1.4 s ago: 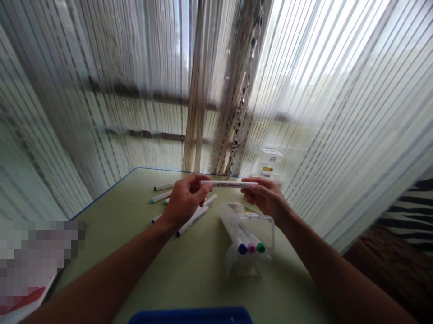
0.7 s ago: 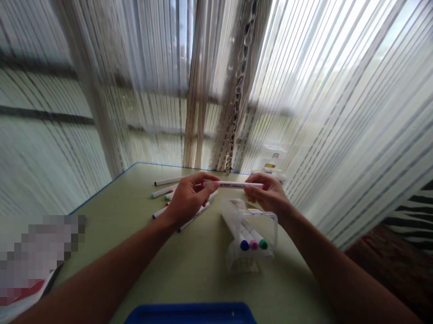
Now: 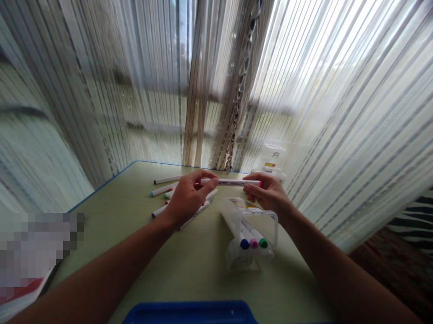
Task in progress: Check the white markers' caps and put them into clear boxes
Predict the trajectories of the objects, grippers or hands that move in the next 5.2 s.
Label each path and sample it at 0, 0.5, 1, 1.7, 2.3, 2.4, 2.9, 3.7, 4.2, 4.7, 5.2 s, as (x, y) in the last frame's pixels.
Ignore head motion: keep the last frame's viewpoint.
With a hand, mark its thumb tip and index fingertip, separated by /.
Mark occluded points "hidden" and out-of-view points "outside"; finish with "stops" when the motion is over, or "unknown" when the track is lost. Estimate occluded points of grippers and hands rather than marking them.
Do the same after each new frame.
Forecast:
left hand: (222, 181)/(218, 183) (224, 185)/(222, 183) (212, 174)/(216, 176) (206, 172)/(215, 172) (221, 181)/(218, 179) (224, 183)/(219, 181) (217, 176)/(217, 176) (210, 170)/(217, 175) (224, 184)/(218, 183) (221, 181)/(218, 179) (211, 175)/(216, 175)
right hand: (243, 188)/(244, 182) (247, 183)/(246, 182) (250, 179)/(244, 178) (261, 179)/(248, 175) (247, 182)/(244, 179) (245, 184)/(243, 180) (251, 177)/(244, 176) (254, 176)/(247, 173) (245, 181)/(245, 180) (249, 178)/(246, 178) (255, 175)/(247, 173)

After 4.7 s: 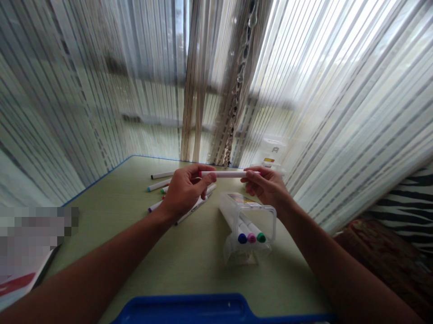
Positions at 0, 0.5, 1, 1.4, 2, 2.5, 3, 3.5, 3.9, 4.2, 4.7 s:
left hand: (219, 175)/(216, 173) (209, 169)/(214, 169) (212, 168)/(215, 171) (220, 176)/(214, 176) (217, 172)/(214, 174) (207, 166)/(212, 168) (212, 171)/(213, 168) (222, 179)/(211, 180) (219, 175)/(213, 175) (214, 170)/(213, 170) (203, 165)/(210, 166)

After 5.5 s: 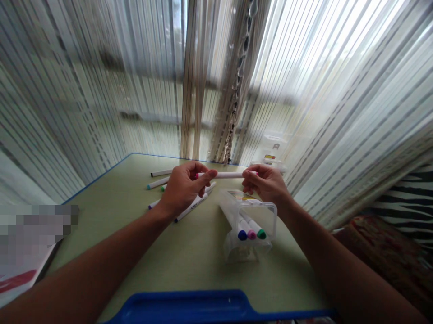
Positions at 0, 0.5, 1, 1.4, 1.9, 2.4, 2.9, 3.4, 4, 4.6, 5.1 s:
left hand: (221, 173)/(210, 176) (218, 168)/(211, 173) (202, 162)/(212, 166) (214, 170)/(213, 173) (223, 179)/(212, 179) (213, 170)/(213, 173) (203, 166)/(209, 168) (212, 168)/(213, 173) (223, 178)/(215, 178) (207, 166)/(211, 170) (205, 167)/(210, 169)
right hand: (243, 174)/(246, 175) (248, 169)/(246, 171) (254, 171)/(246, 167) (247, 171)/(247, 169) (243, 175)/(247, 175) (249, 169)/(247, 170) (254, 170)/(246, 168) (250, 171)/(244, 169) (245, 174)/(246, 174) (250, 169)/(243, 168) (248, 170)/(244, 169)

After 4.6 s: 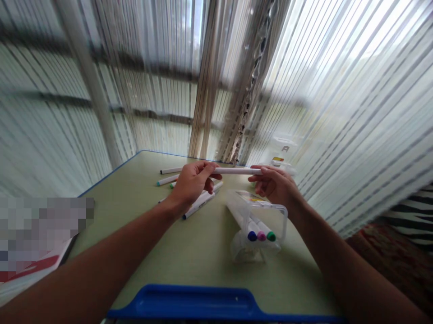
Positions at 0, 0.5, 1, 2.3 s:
left hand: (216, 165)/(220, 170) (214, 166)/(219, 169) (230, 177)/(223, 175) (214, 166)/(220, 167)
right hand: (260, 170)/(252, 169) (258, 172)/(253, 170) (252, 176)/(255, 176) (264, 172)/(254, 169)

